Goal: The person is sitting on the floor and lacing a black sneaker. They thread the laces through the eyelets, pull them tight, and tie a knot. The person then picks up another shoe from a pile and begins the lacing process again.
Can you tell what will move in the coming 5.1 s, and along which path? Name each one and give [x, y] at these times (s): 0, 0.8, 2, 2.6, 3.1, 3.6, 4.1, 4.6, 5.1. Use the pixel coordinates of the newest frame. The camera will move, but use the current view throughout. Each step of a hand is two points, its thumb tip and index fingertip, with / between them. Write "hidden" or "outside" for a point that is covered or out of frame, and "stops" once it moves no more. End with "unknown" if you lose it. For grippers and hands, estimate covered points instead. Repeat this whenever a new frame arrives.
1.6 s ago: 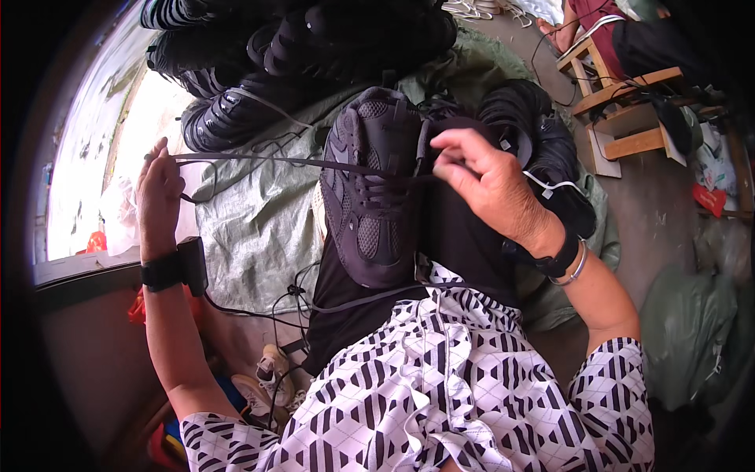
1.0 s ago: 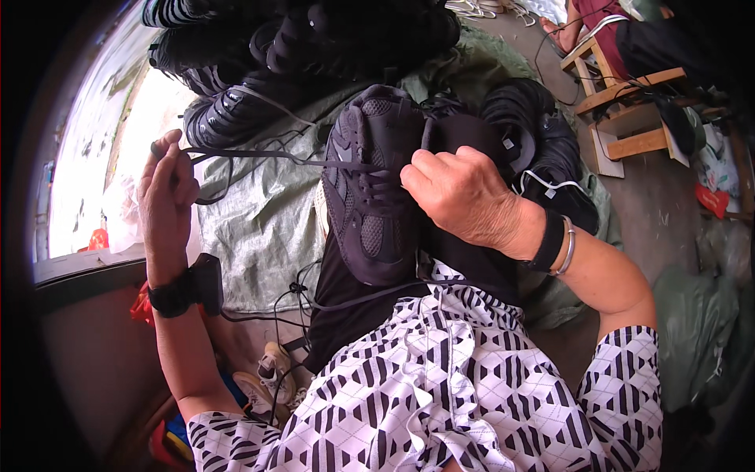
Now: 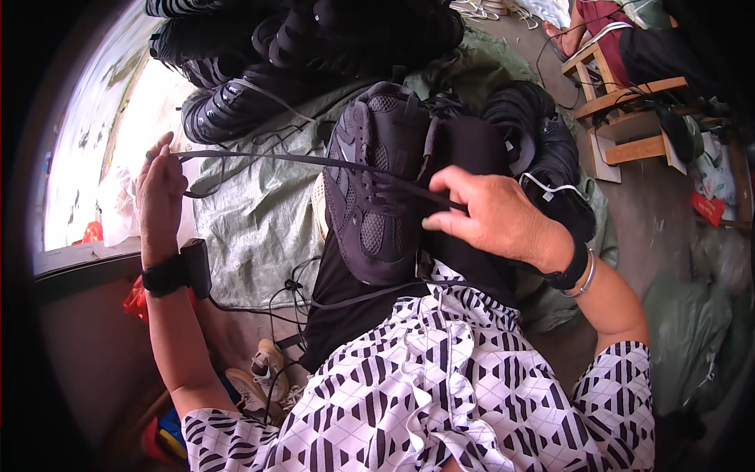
black sneaker: [376, 185] [376, 188] [381, 183] [385, 183] [385, 183] [392, 185] [393, 186] [388, 185] [384, 194]
black shoelace: [375, 172] [386, 169] [395, 175] [397, 174] [399, 174] [393, 177] [395, 183] [392, 182] [386, 190]
left hand: [164, 149]/[173, 134] [319, 159]/[332, 153] [367, 152]/[351, 157] [351, 151]/[342, 175] [352, 162]/[346, 147] [342, 170]/[362, 139] [370, 156]/[359, 148] [372, 151]/[373, 151] [371, 169]/[364, 161]
right hand: [437, 218]/[447, 200] [664, 225]/[659, 224] [575, 158]/[571, 154] [474, 172]/[461, 164] [467, 185]/[462, 187] [447, 156]/[438, 151] [443, 177]/[443, 176] [432, 184]/[439, 178] [436, 174]/[428, 159]

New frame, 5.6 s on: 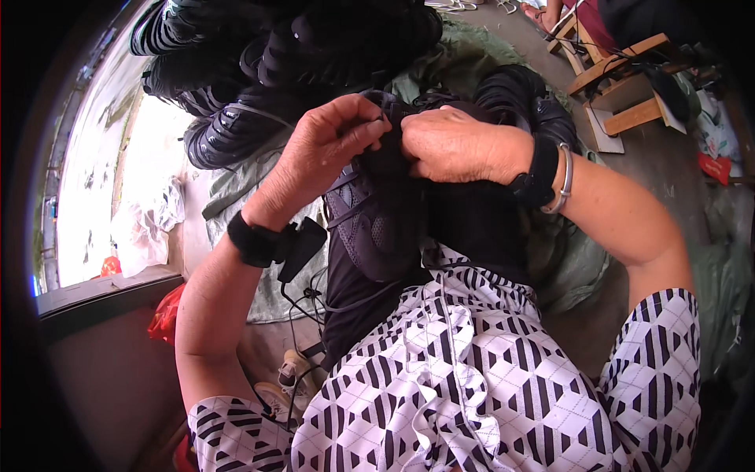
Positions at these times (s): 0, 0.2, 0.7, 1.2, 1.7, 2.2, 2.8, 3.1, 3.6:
black sneaker: [376, 189] [375, 185] [379, 176] [385, 182] [390, 181] [375, 192] [374, 198] [363, 161] [375, 202]
black shoelace: [377, 181] [376, 175] [376, 169] [388, 173] [400, 169] [431, 97] [428, 99] [425, 98] hidden
left hand: [384, 129]/[384, 133] [380, 128]/[378, 132] [364, 147]/[360, 137] [372, 152]/[370, 145] [383, 147]/[402, 130] [402, 144]/[403, 135] [383, 165]/[394, 145] [396, 169]/[390, 154] [409, 169]/[402, 155]
right hand: [422, 165]/[425, 157] [398, 151]/[400, 149] [441, 105]/[428, 106] [440, 99]/[426, 107] [442, 96]/[428, 97] [460, 82]/[453, 81] [457, 84]/[454, 90] [450, 91]/[446, 94] [405, 126]/[409, 132]

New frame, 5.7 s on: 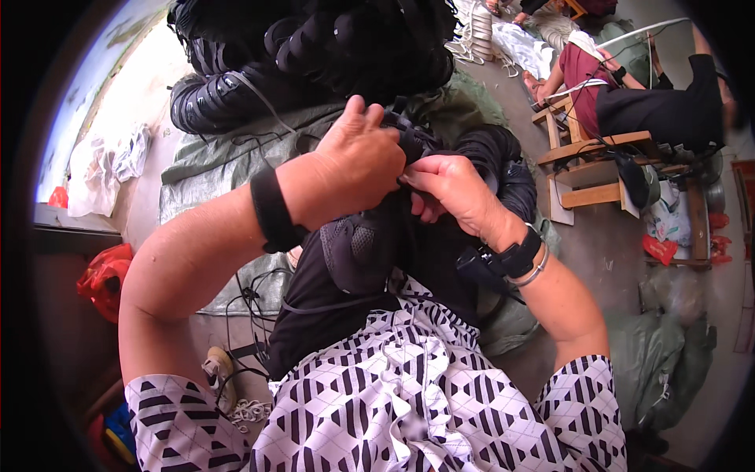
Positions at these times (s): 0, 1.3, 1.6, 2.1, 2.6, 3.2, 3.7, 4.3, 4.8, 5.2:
black sneaker: [366, 217] [366, 198] [365, 199] [378, 199] [377, 200] [371, 200] [373, 198] [371, 195] stops
black shoelace: [405, 189] [376, 176] [372, 176] [390, 175] [389, 176] [380, 177] [384, 177] [382, 172] [378, 176] [376, 183]
left hand: [378, 187]/[366, 175] [106, 148]/[118, 140] [275, 174]/[289, 155] [359, 174]/[370, 169] [347, 177]/[349, 167] [339, 176]/[329, 169] [351, 166]/[348, 164] [308, 124]/[316, 116] [279, 124]/[287, 117] [309, 147]/[314, 145]
right hand: [404, 174]/[400, 187] [610, 247]/[606, 259] [566, 198]/[557, 196] [426, 192]/[427, 187] [475, 165]/[464, 158] [430, 208]/[435, 200] [433, 193]/[436, 187] [431, 203]/[433, 196] [450, 198]/[452, 201] [415, 204]/[413, 187]

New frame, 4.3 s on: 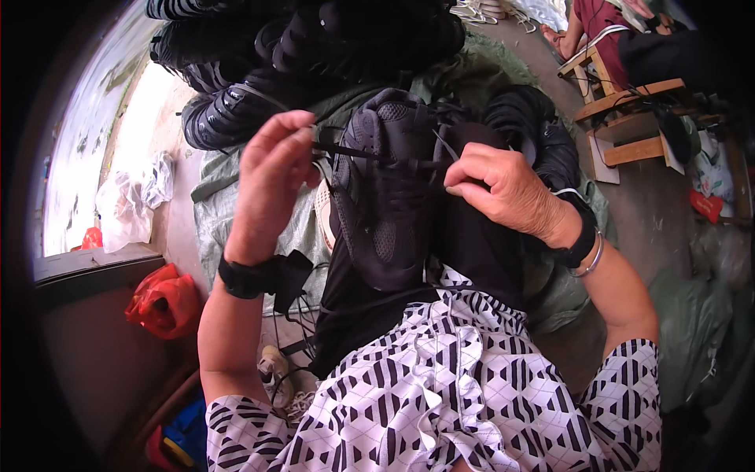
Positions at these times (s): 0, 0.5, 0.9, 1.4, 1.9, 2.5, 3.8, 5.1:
left hand: [302, 130]/[309, 119] [276, 135]/[284, 126] [310, 153]/[316, 148] [314, 150]/[317, 146] [244, 133]/[249, 120] [274, 155]/[276, 146] [322, 165]/[329, 148] [365, 168]/[352, 179]
right hand: [454, 186]/[455, 179] [475, 177]/[478, 180] [437, 190]/[430, 173] [435, 182]/[434, 178] [460, 235]/[461, 233] [483, 182]/[485, 187] [452, 178]/[452, 179] [450, 182]/[448, 168]

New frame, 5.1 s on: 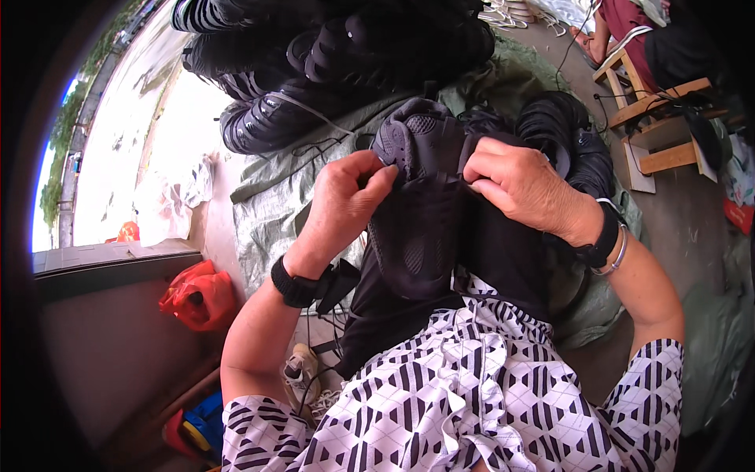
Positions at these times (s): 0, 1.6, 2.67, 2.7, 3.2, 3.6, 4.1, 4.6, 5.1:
black sneaker: [418, 198] [425, 203] [422, 203] [422, 203] [428, 207] [425, 202] [434, 179] [428, 184] [448, 173]
black shoelace: [425, 179] [434, 182] [428, 188] [428, 189] [430, 189] [431, 181] [443, 160] [446, 156] [487, 81]
left hand: [396, 177]/[383, 187] [418, 165]/[427, 152] [411, 110]/[421, 117] [413, 110]/[423, 119] [437, 132]/[442, 142] [422, 123]/[430, 136] [427, 113]/[432, 128] [431, 126]/[439, 132] [429, 92]/[444, 117]
right hand: [479, 192]/[477, 178] [492, 192]/[491, 179] [480, 183]/[479, 178] [480, 182]/[479, 178] [472, 175]/[471, 170] [478, 198]/[477, 191] [457, 123]/[456, 127] [449, 104]/[459, 128] outside/[632, 23]

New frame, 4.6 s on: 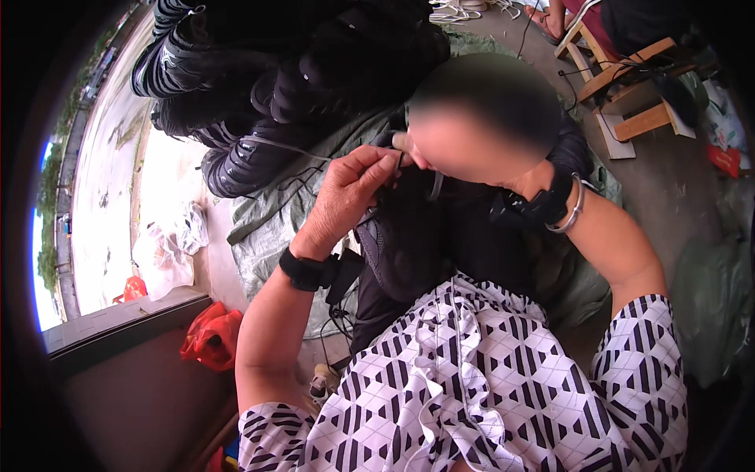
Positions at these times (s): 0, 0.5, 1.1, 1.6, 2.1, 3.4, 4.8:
black shoelace: [413, 189] [428, 130] [410, 194] [409, 200] [405, 195] stops
left hand: [394, 163]/[404, 163] [384, 140]/[403, 156] [370, 218]/[369, 208] [391, 223]/[375, 212] [375, 198]/[367, 217] [356, 211]/[347, 204] [289, 179]/[295, 162]
right hand: [405, 143]/[419, 162] outside/[564, 37] [516, 138]/[503, 134] [451, 179]/[455, 173] [462, 158]/[461, 159] [441, 209]/[444, 197] [454, 196]/[464, 197]

